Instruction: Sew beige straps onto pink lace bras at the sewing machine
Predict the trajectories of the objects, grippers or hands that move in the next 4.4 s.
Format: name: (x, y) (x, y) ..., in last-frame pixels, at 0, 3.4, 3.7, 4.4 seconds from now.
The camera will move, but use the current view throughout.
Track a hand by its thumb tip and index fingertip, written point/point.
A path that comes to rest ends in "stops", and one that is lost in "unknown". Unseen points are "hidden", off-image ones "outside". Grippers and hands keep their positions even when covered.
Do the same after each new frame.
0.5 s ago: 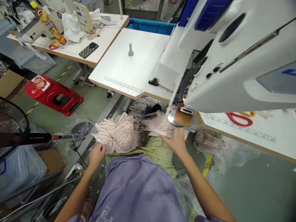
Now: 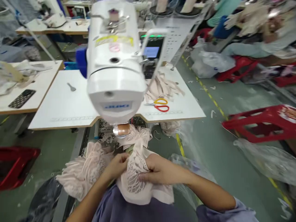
pink lace bra: (138, 176) (127, 149) (130, 146) (127, 146)
left hand: (132, 158)/(131, 160) (124, 132)/(129, 131) (123, 134)/(127, 131) (120, 136)/(123, 133)

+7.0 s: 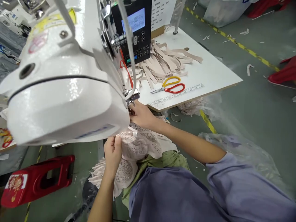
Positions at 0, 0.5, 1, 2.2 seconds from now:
pink lace bra: (134, 147) (136, 147) (137, 147) (147, 149)
beige strap: (118, 134) (124, 129) (124, 129) (194, 122)
left hand: (118, 136)/(121, 138) (119, 135)/(117, 137) (122, 135)/(117, 135) (115, 147)/(114, 145)
right hand: (126, 114)/(124, 113) (128, 113)/(126, 112) (129, 112)/(127, 111) (226, 94)/(230, 101)

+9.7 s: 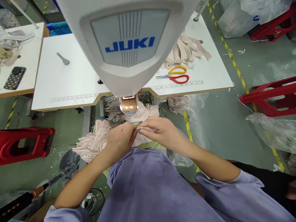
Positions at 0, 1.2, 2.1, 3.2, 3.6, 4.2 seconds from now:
pink lace bra: (140, 137) (131, 120) (141, 116) (140, 114) (135, 115) (122, 150)
beige strap: (140, 128) (131, 105) hidden hidden hidden (116, 124)
left hand: (137, 130)/(135, 132) (117, 114)/(128, 108) (123, 112)/(128, 107) (122, 112)/(126, 106) (120, 112)/(120, 107) (115, 131)/(116, 137)
right hand: (140, 131)/(138, 131) (136, 107)/(130, 104) (135, 99)/(130, 100) (136, 97)/(129, 91) unknown

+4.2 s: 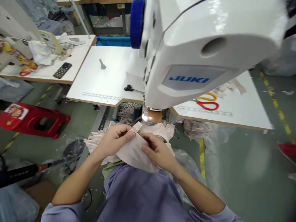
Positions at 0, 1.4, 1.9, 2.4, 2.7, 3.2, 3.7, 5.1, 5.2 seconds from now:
pink lace bra: (138, 153) (143, 142) (145, 141) (147, 141) (148, 140) (144, 142) (143, 142) (157, 146) (161, 148)
red and yellow scissors: (206, 102) (206, 102) (213, 89) (220, 112) (172, 151) (159, 145) (156, 145) (228, 86) (228, 86)
beige strap: (137, 127) (137, 130) (140, 129) (142, 129) (143, 129) (141, 131) (141, 131) (163, 131) (167, 127)
right hand: (141, 147)/(137, 139) (138, 135)/(135, 135) (207, 91)/(204, 87) (211, 115)/(209, 108) (170, 154)/(168, 143) (158, 146)/(155, 138) (154, 149)/(154, 138) (165, 139)/(152, 131) (169, 125)/(158, 127)

